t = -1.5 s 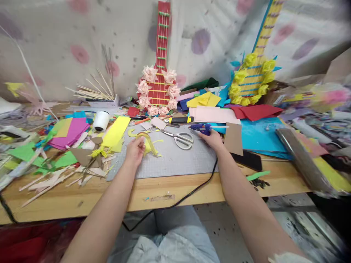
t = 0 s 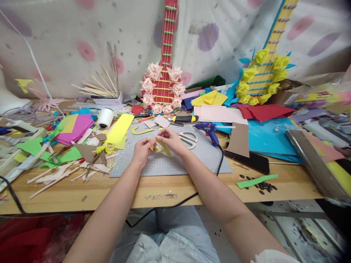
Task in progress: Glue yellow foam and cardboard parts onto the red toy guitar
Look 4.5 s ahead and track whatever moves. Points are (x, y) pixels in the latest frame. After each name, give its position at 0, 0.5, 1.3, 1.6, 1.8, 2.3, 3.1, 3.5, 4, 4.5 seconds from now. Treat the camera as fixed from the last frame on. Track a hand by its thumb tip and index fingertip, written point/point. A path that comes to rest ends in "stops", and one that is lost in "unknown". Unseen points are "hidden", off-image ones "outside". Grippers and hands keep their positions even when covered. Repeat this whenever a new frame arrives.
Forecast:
yellow J-shaped foam piece: (163, 145) (166, 149) (166, 148) (163, 144) (167, 153) (156, 135) (159, 136) (158, 138) (159, 136) (159, 135)
left hand: (157, 139)/(156, 143) (157, 138)/(157, 141) (158, 140)/(152, 140) (157, 141)/(150, 139) (159, 142)/(151, 140) (150, 135)/(146, 136) (153, 137)/(143, 136) (154, 139)/(143, 136) (137, 130)/(143, 134) (142, 133)/(142, 136)
right hand: (155, 138)/(159, 136) (156, 135)/(160, 134) (157, 135)/(161, 134) (158, 133)/(161, 134) (153, 135)/(158, 136) (159, 134)/(162, 132) stops

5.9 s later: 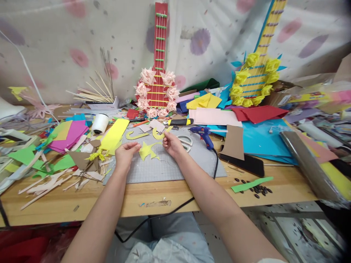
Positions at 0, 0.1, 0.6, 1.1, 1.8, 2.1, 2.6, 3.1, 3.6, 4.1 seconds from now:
yellow J-shaped foam piece: (159, 137) (158, 137) (158, 137) (164, 133) (155, 136) (156, 134) (162, 139) (166, 135) (162, 133) (153, 140)
yellow J-shaped foam piece: (134, 137) (134, 137) (134, 137) (134, 137) (134, 137) (141, 135) (143, 139) (144, 140) (155, 138) (149, 132)
yellow foam scrap: (146, 151) (146, 151) (146, 151) (142, 151) (113, 151) (114, 152) (116, 156) stops
left hand: (142, 145)/(138, 143) (142, 145)/(138, 144) (140, 143)/(138, 143) (168, 157)/(165, 146) (134, 142)/(133, 142) (137, 137)/(138, 134) (142, 135)/(145, 131) (145, 137)/(145, 133) (152, 135)/(155, 133) (152, 137)/(151, 132)
right hand: (163, 131)/(167, 136) (162, 131)/(166, 136) (162, 132)/(167, 136) (168, 130)/(170, 133) (160, 132)/(162, 133) (160, 131)/(160, 131) (162, 128)/(162, 132) (168, 129)/(168, 132) (158, 131)/(163, 135) (154, 138)/(159, 134)

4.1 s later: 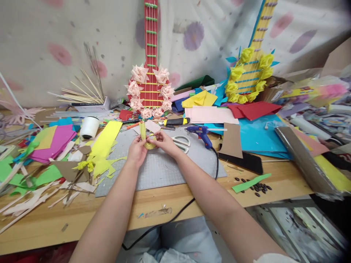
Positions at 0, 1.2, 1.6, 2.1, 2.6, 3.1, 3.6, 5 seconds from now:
yellow J-shaped foam piece: (149, 143) (170, 120) (162, 125) (162, 124) (159, 126) stops
yellow J-shaped foam piece: (144, 134) (177, 116) (170, 120) (170, 118) (163, 122) (159, 126) (155, 128) (153, 133)
pale pink cardboard piece: (152, 126) (144, 122) (160, 138) (160, 138) (161, 140) hidden hidden hidden
pale pink cardboard piece: hidden hidden (148, 126) (145, 126) (125, 118) (147, 143) (138, 139) (137, 142)
left hand: (148, 139)/(146, 135) (145, 129)/(147, 123) (152, 129)/(151, 133) (145, 132)/(140, 122) (131, 127)/(118, 119) (148, 149)/(141, 140) (142, 147)/(135, 140) (140, 145)/(136, 142)
right hand: (149, 141)/(154, 136) (172, 125)/(174, 127) (165, 128)/(169, 131) (164, 127)/(169, 130) (163, 130)/(166, 131) (164, 133)/(166, 134) (165, 134)/(165, 134) (162, 135)/(161, 131)

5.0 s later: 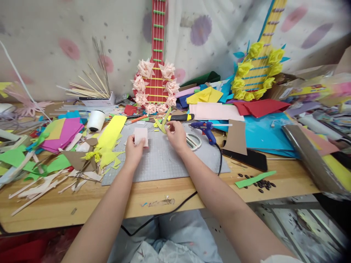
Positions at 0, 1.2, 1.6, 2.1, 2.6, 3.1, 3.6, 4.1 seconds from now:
yellow J-shaped foam piece: (163, 123) (153, 135) (153, 136) (153, 136) (151, 136) (150, 137) (157, 138) (155, 145)
pale pink cardboard piece: (141, 136) (145, 140) (145, 142) (145, 143) (145, 143) (145, 143) (140, 140) (137, 141)
left hand: (144, 139)/(140, 136) (152, 143)/(150, 137) (151, 145)/(151, 139) (151, 146)/(150, 138) (152, 146)/(152, 137) (150, 148)/(152, 139) (146, 141)/(143, 136) (141, 138)/(139, 135)
right hand: (166, 129)/(165, 126) (153, 137)/(153, 138) (153, 141)/(152, 138) (152, 141)/(153, 138) (150, 142)/(153, 138) (150, 144)/(148, 135) (158, 143)/(156, 136) (185, 135)/(189, 136)

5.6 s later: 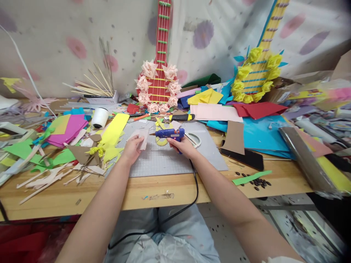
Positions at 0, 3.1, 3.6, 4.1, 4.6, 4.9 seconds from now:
blue hot glue gun: (172, 134) (203, 126) stops
yellow J-shaped foam piece: (161, 143) (161, 143) (157, 139) (161, 126) (159, 129) (159, 129)
pale pink cardboard piece: (143, 138) (140, 138) (141, 138) (148, 140) (150, 142) (151, 143)
right hand: (166, 138)/(172, 145) (200, 131)/(209, 131) (164, 143)/(167, 139) (165, 134)/(164, 131) (162, 138)/(160, 134) (161, 139)/(159, 134)

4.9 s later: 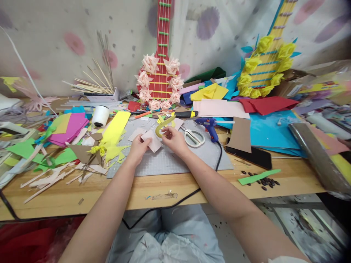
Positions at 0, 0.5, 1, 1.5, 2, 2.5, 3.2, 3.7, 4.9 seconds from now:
yellow J-shaped foam piece: (161, 127) (159, 127) (158, 129) (159, 129) (160, 130) (159, 130) (159, 130) (160, 129) (153, 127)
left hand: (153, 138)/(150, 136) (153, 138)/(150, 136) (153, 139)/(150, 136) (154, 139)/(151, 136) (155, 140)/(150, 139) (155, 140)/(150, 139) (154, 141)/(149, 140) (154, 139)/(150, 138) (157, 139)/(159, 140)
right hand: (163, 137)/(161, 132) (162, 138)/(160, 133) (161, 140)/(157, 134) (160, 141)/(158, 133) (160, 140)/(157, 135) (159, 141)/(156, 136) (160, 141)/(155, 136) (160, 139)/(156, 132) (157, 136)/(158, 142)

